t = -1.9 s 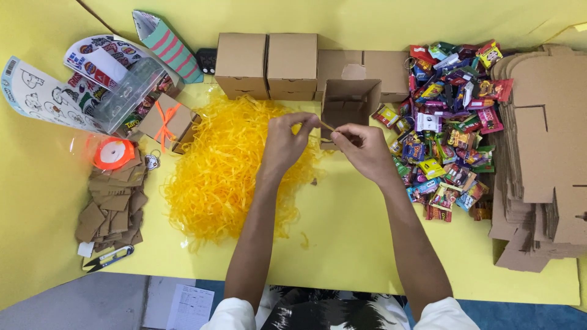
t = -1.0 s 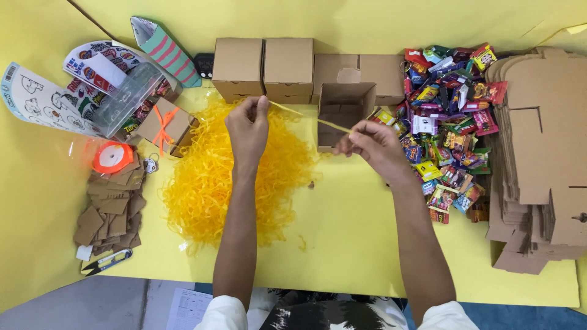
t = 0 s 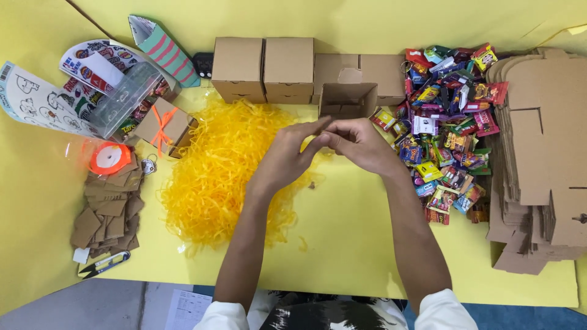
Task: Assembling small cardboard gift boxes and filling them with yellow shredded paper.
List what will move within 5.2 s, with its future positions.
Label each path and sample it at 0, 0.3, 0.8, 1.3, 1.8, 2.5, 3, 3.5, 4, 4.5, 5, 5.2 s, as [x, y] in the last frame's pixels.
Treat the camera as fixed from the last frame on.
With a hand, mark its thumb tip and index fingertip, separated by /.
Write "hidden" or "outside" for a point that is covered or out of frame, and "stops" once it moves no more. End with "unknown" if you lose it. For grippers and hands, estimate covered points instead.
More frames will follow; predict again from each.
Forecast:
yellow shredded paper strands: [326, 131] [317, 132] [297, 139] [315, 124] [336, 127] [317, 134] [326, 137] [338, 130] [334, 128] [328, 131] stops
left hand: [326, 138]/[335, 120] [308, 125]/[306, 129] [249, 92]/[246, 96] [286, 118]/[288, 127] [268, 130]/[264, 106] [286, 127]/[287, 136] [329, 140]/[330, 143] [332, 132]/[333, 134] [333, 133]/[335, 134] [318, 138]/[321, 141] [318, 140]/[318, 146] [321, 142]/[322, 145]
right hand: [320, 135]/[321, 144] [326, 142]/[326, 145] [333, 143]/[332, 146] [337, 133]/[336, 139] [349, 129]/[340, 134] [349, 132]/[345, 139] [331, 148]/[322, 132] [349, 130]/[342, 128] [342, 136]/[334, 120] [350, 129]/[339, 116] [345, 129]/[338, 126] [338, 137]/[327, 129]

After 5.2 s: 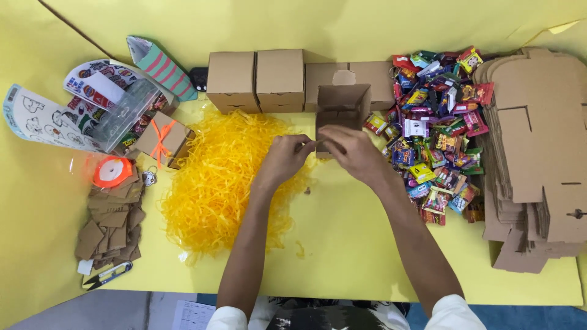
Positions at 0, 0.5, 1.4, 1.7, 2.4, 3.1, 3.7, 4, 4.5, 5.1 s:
yellow shredded paper strands: [317, 141] [314, 138] [314, 137] [316, 140] [319, 141] [322, 136] stops
left hand: [312, 148]/[314, 152] [303, 147]/[305, 152] [313, 144]/[315, 148] [306, 146]/[309, 150] [315, 147]/[317, 149] [316, 143]/[316, 144] [325, 136]/[326, 141] [314, 140]/[315, 143] stops
right hand: [328, 143]/[317, 136] [333, 133]/[325, 128] [322, 144]/[310, 133] [330, 138]/[323, 138] [331, 139]/[322, 135] [336, 133]/[327, 130] [332, 137]/[324, 135] [338, 130]/[327, 124] [335, 132]/[326, 130] [332, 134]/[325, 132]

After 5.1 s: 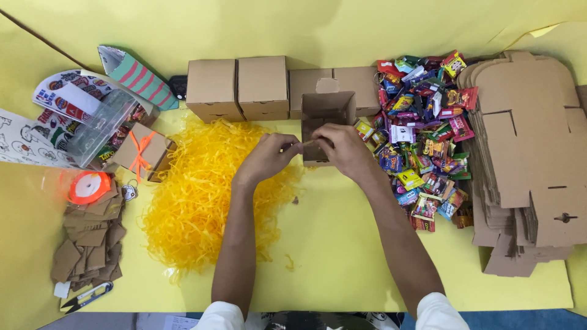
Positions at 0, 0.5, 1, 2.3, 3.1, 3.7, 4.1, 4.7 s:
right hand: [319, 141]/[311, 140] [309, 147]/[301, 143] [313, 138]/[305, 132] [310, 148]/[300, 139] [308, 150]/[298, 145] [314, 140]/[304, 138] [312, 145]/[306, 142] [311, 149]/[300, 140]

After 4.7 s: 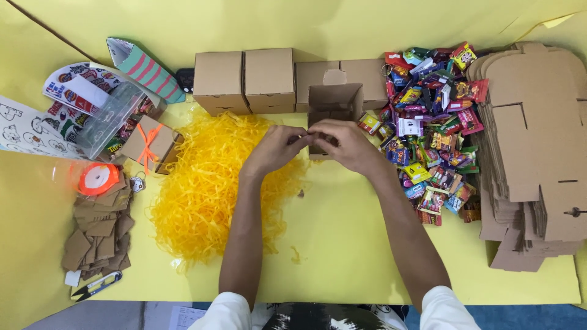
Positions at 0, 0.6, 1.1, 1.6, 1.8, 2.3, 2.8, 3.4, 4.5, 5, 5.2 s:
yellow shredded paper strands: [311, 136] [312, 137] [312, 134] [310, 136] [312, 135] [313, 134] [309, 136] [308, 132] [288, 140] [296, 135] [309, 138]
left hand: [309, 142]/[311, 146] [302, 141]/[303, 146] [304, 139]/[307, 145] [308, 141]/[310, 146] [308, 141]/[310, 145] [303, 138]/[305, 144] [305, 140]/[307, 146] [303, 128]/[303, 136] [284, 108]/[300, 134] [292, 114]/[302, 130] [302, 141]/[303, 146]
right hand: [318, 141]/[307, 133] [326, 128]/[318, 126] [323, 131]/[315, 129] [314, 140]/[305, 135] [318, 136]/[311, 133] [323, 135]/[317, 132] [317, 139]/[307, 133] [330, 137]/[324, 136] [278, 155]/[285, 155] [297, 138]/[301, 143] [310, 127]/[315, 134]

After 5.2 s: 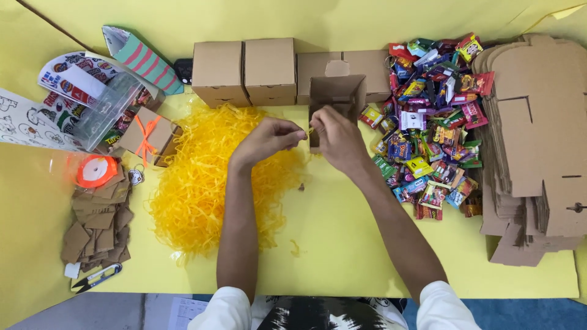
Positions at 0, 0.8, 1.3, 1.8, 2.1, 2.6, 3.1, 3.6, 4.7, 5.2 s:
left hand: [303, 135]/[304, 140] [299, 130]/[302, 135] [308, 130]/[309, 135] [308, 132]/[310, 137] [311, 131]/[315, 134] [300, 133]/[303, 138] [305, 133]/[306, 139] [308, 134]/[311, 139] [303, 134]/[305, 141] [309, 135]/[314, 141]
right hand: [311, 120]/[316, 127] [331, 122]/[329, 121] [321, 129]/[315, 128] [333, 119]/[322, 113] [318, 132]/[308, 125] [324, 119]/[314, 116] [320, 129]/[315, 129] [316, 136]/[303, 126] [323, 127]/[319, 127] [316, 134]/[306, 129]

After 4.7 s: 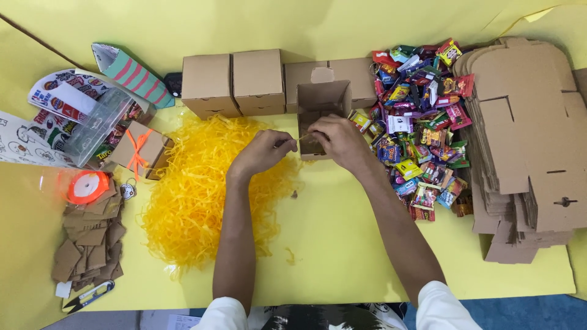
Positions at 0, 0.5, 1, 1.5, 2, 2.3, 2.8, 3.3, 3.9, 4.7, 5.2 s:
right hand: [313, 134]/[309, 135] [306, 141]/[296, 136] [310, 134]/[299, 130] [315, 132]/[310, 132] [304, 140]/[296, 138] [305, 141]/[295, 136] [312, 132]/[304, 127] [311, 135]/[305, 136] [306, 140]/[298, 139] [309, 135]/[303, 136] [305, 136]/[297, 130]

